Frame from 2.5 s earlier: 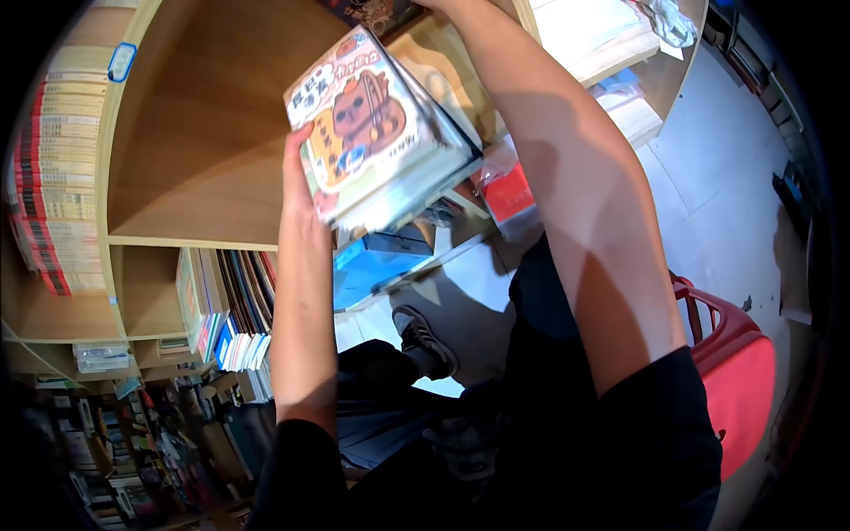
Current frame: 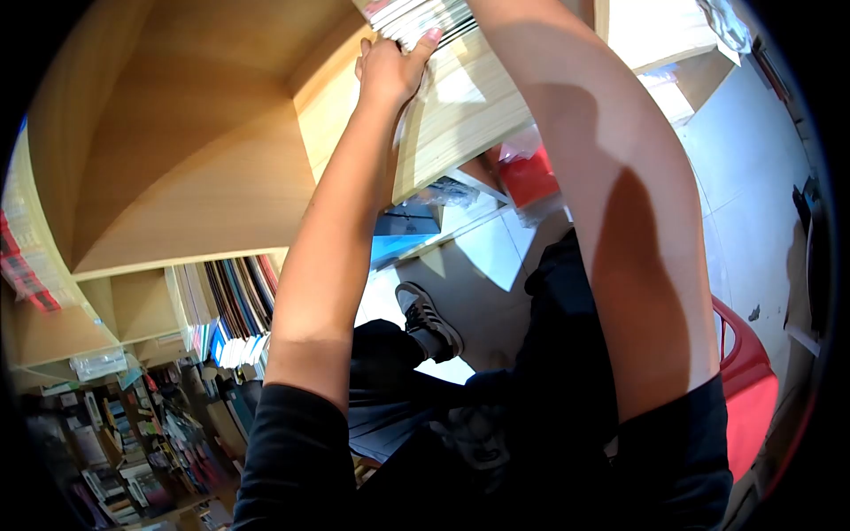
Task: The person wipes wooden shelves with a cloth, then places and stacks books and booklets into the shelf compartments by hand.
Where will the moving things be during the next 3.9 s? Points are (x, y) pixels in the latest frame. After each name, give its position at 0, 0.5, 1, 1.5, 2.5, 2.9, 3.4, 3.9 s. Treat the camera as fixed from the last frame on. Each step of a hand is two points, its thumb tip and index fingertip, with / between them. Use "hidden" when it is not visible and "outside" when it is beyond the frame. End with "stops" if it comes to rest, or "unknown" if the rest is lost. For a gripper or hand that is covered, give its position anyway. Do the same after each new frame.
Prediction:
book bundle with pale green and orange cover: (190, 305) (190, 305) (190, 305) (190, 305) (196, 272) (202, 267) (195, 277) (186, 315)

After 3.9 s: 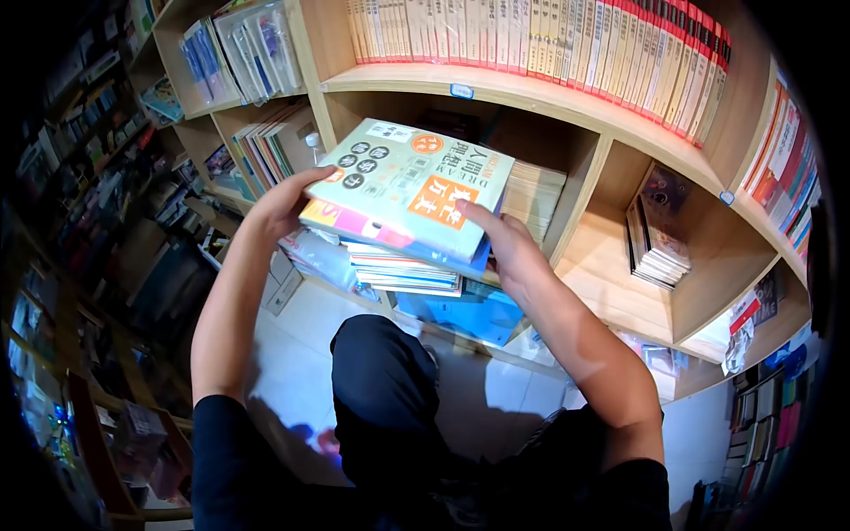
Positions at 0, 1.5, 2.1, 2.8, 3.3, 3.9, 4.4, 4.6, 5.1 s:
book bundle with pale green and orange cover: (409, 189) hidden (596, 204) (595, 199) (605, 159) (597, 164) (601, 167) stops

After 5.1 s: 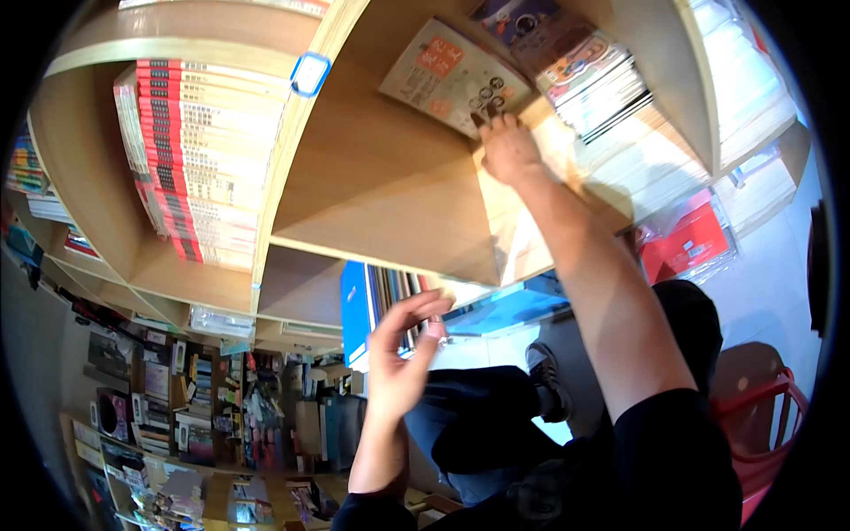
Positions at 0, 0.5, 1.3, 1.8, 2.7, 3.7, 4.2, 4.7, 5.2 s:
book bundle with pale green and orange cover: (454, 77) (432, 96) (435, 90) (452, 111) (436, 103) (439, 85) (442, 79) (441, 78) (448, 79)
book bundle with Wukong cover: (356, 312) (356, 312) (356, 314) (360, 308) (361, 313) (361, 314) (317, 357) (387, 410) (522, 263)
left hand: (438, 323)/(433, 289) (342, 336)/(347, 337) (327, 344)/(346, 334) (381, 298)/(342, 291) (395, 305)/(357, 304) (369, 319)/(340, 299) (280, 359)/(281, 349) (329, 418)/(329, 382) (459, 272)/(466, 253)
right hand: (492, 151)/(487, 128) (461, 127)/(447, 82) (467, 116)/(457, 68) (462, 122)/(454, 77) (467, 114)/(461, 69) (479, 106)/(472, 58) (486, 94)/(477, 52) (470, 84)/(469, 46) (489, 36)/outside

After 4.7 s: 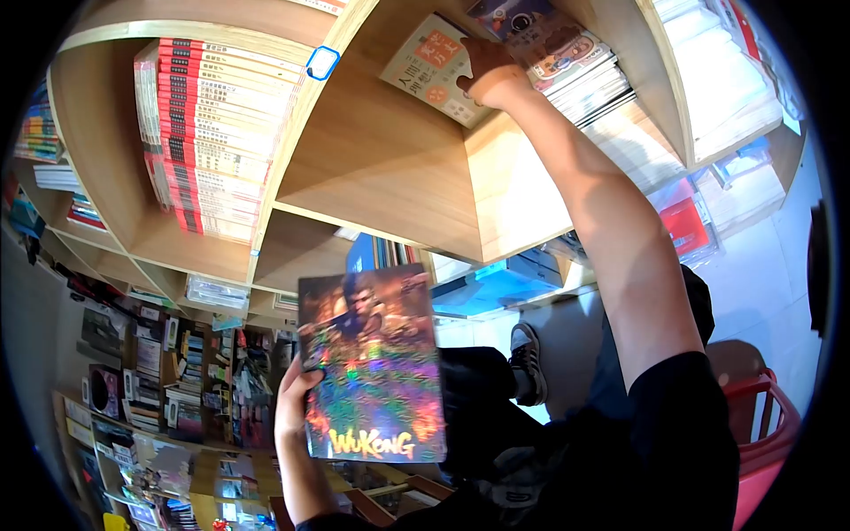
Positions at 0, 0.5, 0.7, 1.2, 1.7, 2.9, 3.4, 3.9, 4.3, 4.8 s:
book bundle with Wukong cover: (371, 365) (499, 233) (514, 207) (513, 159) (510, 151) (502, 144) (494, 147) stops
left hand: (316, 376)/(318, 344) (442, 243)/(450, 227) (458, 215)/(468, 211) (463, 155)/(479, 161) (463, 152)/(471, 156) (528, 193)/(495, 147) (544, 175)/(556, 146) (550, 171)/(548, 148) (523, 229)/(518, 192) (385, 296)/(365, 302)
right hand: (463, 75)/(465, 41) (481, 33)/outside (487, 29)/outside (471, 43)/(471, 3) (466, 57)/(460, 15) (466, 71)/(464, 39) (466, 71)/(463, 39) (472, 69)/(470, 39) (476, 63)/(476, 33) (503, 50)/(499, 50)

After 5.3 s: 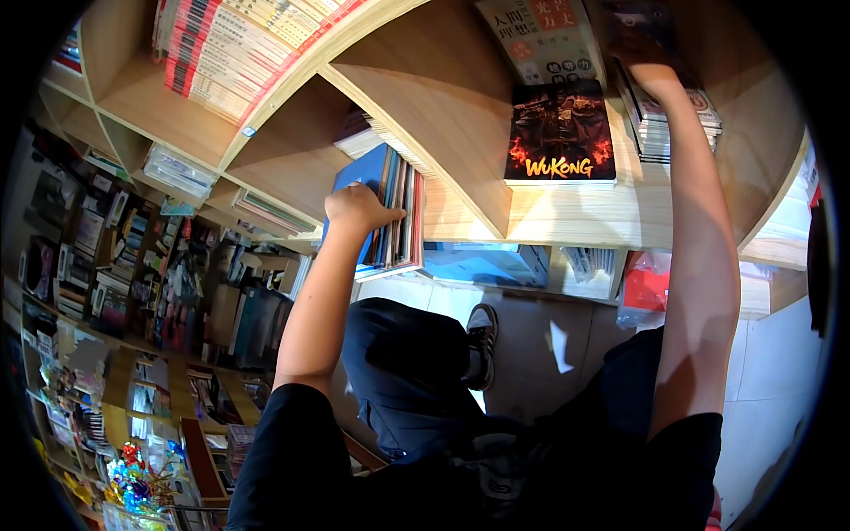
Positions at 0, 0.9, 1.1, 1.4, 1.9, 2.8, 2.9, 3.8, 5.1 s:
book bundle with white Games Dabble cover: (361, 192) (362, 202) (355, 205) (355, 203) (282, 228) (585, 200) (579, 163) (573, 137) (568, 124)
left hand: (405, 215)/(360, 200) (390, 214)/(358, 211) (373, 217)/(351, 207) (365, 208)/(340, 187) (250, 226)/(250, 221) (524, 177)/(520, 157) (528, 131)/(525, 124) (544, 110)/(536, 96) (555, 194)/(571, 119)
right hand: (611, 53)/(612, 42) (619, 48)/(618, 37) (623, 48)/(619, 35) (623, 46)/(620, 37) (619, 42)/(616, 30) (644, 36)/(642, 18) (641, 38)/(638, 21) (621, 39)/(624, 33) (611, 42)/(616, 34)

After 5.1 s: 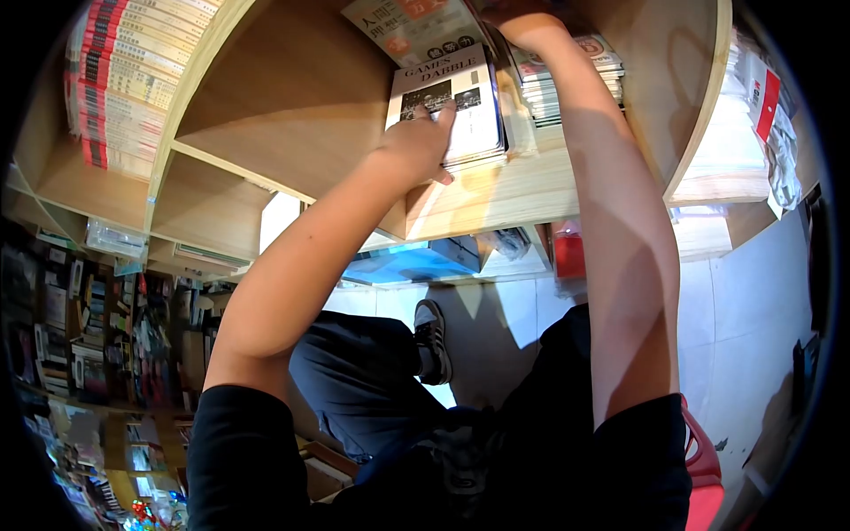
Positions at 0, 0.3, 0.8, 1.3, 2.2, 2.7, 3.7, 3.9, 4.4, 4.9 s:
book bundle with blue anime character cover: (279, 219) (279, 219) (279, 219) (279, 219) (279, 219) (252, 248) (267, 252) (265, 246) (235, 242) (186, 338)
left hand: (445, 184)/(449, 103) (501, 160)/(517, 107) (501, 94)/(496, 86) (507, 112)/(496, 88) (301, 251)/(280, 257) (322, 243)/(290, 233) (313, 247)/(280, 206) (302, 244)/(292, 213) (253, 253)/(256, 238) (194, 315)/(181, 304)
right hand: (481, 11)/(490, 1) (479, 12)/(488, 1) (476, 15)/(485, 2) (475, 13)/(482, 3) (493, 8)/(495, 5) (501, 13)/(502, 9) (506, 5)/(513, 3) (502, 2)/(510, 6) stops

